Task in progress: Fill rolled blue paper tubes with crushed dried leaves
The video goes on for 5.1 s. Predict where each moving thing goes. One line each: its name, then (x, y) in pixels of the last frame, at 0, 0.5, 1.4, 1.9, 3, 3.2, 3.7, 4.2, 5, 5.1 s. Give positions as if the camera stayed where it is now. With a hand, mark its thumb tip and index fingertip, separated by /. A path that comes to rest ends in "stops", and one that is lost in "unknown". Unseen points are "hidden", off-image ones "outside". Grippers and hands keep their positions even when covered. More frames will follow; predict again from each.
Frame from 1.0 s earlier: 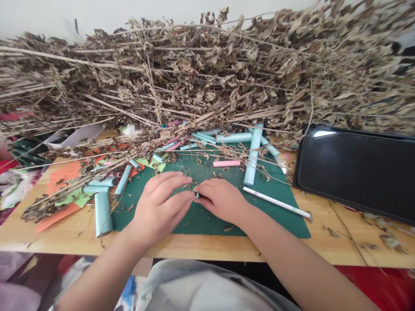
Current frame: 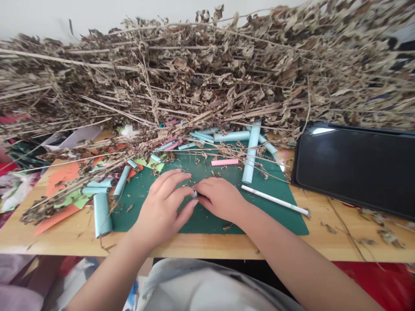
left hand: (191, 200)/(192, 194) (186, 197)/(190, 195) (186, 204)/(191, 197) (185, 205)/(190, 192) (192, 197)/(191, 196) (191, 197)/(190, 196) (193, 195)/(193, 192) (195, 193)/(199, 191) (194, 199)/(204, 192) (195, 198)/(204, 193)
right hand: (196, 198)/(193, 194) (195, 199)/(192, 194) (195, 199)/(192, 193) (195, 199)/(192, 193) (194, 199)/(194, 194) (194, 198)/(194, 193) (206, 193)/(209, 186) (256, 194)/(262, 196) unknown

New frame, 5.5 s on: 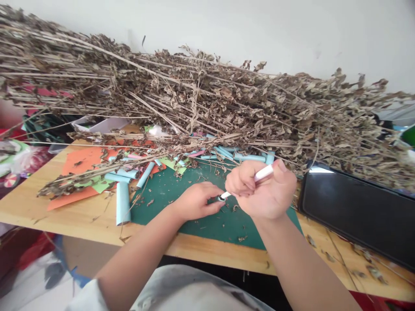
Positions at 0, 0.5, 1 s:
thin white pen: (251, 181) (243, 185) (236, 191)
right hand: (276, 157)/(259, 192) (265, 164)/(255, 198) (246, 175)/(247, 201)

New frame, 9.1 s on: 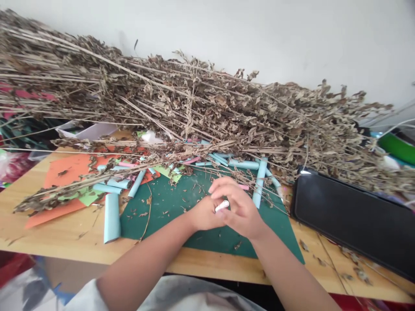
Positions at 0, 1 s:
right hand: (217, 213)/(213, 204) (302, 220)/(293, 224)

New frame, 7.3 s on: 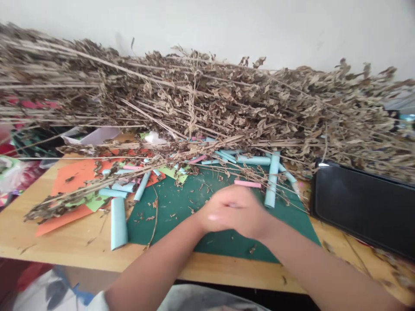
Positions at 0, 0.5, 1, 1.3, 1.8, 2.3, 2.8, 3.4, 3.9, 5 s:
rolled blue paper tube: hidden hidden (230, 220) (230, 218) (227, 207) (217, 238) (235, 241) (247, 234) (240, 236) (244, 245)
right hand: (212, 215)/(238, 219) (208, 203)/(237, 211) unknown

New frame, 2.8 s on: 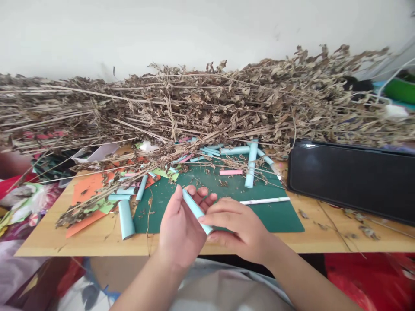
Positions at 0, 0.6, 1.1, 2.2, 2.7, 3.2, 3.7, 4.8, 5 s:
rolled blue paper tube: (197, 212) (218, 210) (218, 214) (220, 220) stops
thin white pen: (265, 200) (265, 200) (265, 200) (265, 200) (265, 200) (265, 200) (291, 190) (238, 209) (239, 206)
left hand: (183, 185)/(199, 196) (218, 214)/(221, 203) (217, 218)/(221, 210) (219, 221)/(220, 221) (220, 220)/(221, 217) stops
right hand: (207, 237)/(199, 225) (226, 226)/(220, 205) (234, 212)/(230, 203) (219, 222)/(220, 214) (218, 223)/(219, 212) (241, 208)/(239, 201) (305, 174)/(286, 187) (235, 195)/(239, 218) (242, 192)/(243, 217)

